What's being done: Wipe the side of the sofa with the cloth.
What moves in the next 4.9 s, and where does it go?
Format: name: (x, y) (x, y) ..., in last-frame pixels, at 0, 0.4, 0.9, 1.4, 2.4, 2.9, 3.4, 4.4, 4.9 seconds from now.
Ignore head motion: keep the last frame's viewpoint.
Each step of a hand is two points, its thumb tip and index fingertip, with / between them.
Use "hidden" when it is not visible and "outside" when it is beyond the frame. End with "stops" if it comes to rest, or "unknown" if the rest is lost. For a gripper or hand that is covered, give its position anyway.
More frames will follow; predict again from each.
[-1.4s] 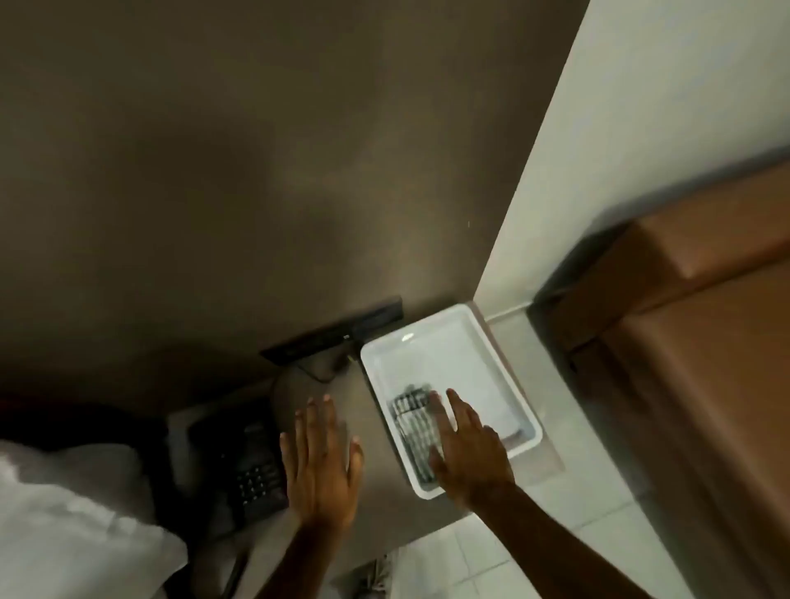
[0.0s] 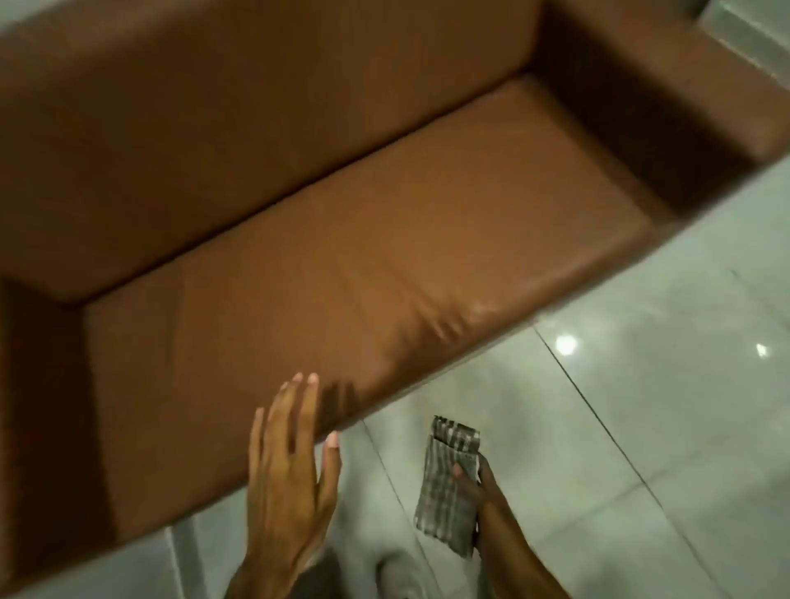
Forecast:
grey and white checked cloth: (448, 485) (493, 441) (460, 412) (432, 386) (466, 371) (483, 364) (521, 342) (552, 318) (464, 372)
left hand: (329, 431)/(313, 379) (489, 326)/(500, 295) (483, 325)/(495, 292) (484, 325)/(499, 294) (482, 326)/(500, 295) (585, 274)/(602, 240) stops
right hand: (453, 472)/(447, 455) (490, 445)/(500, 440) unknown

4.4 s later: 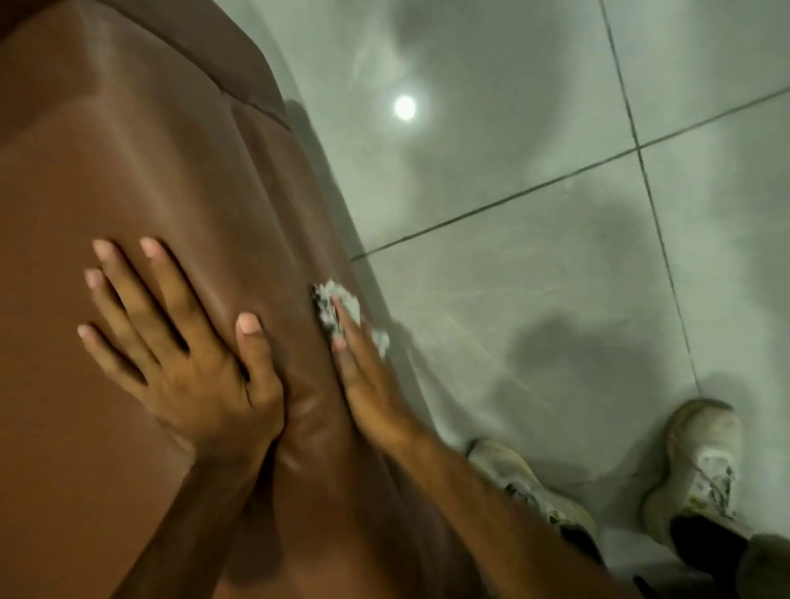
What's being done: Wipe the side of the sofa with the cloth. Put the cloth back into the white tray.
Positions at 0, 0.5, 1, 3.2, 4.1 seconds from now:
grey and white checked cloth: (343, 312) (424, 500) (393, 430) outside outside
left hand: (230, 309)/(137, 254) (225, 313)/(127, 256) (327, 487)/(256, 437) outside outside
right hand: (333, 336)/(334, 297) (406, 499)/(411, 452) (382, 447)/(385, 404) outside outside

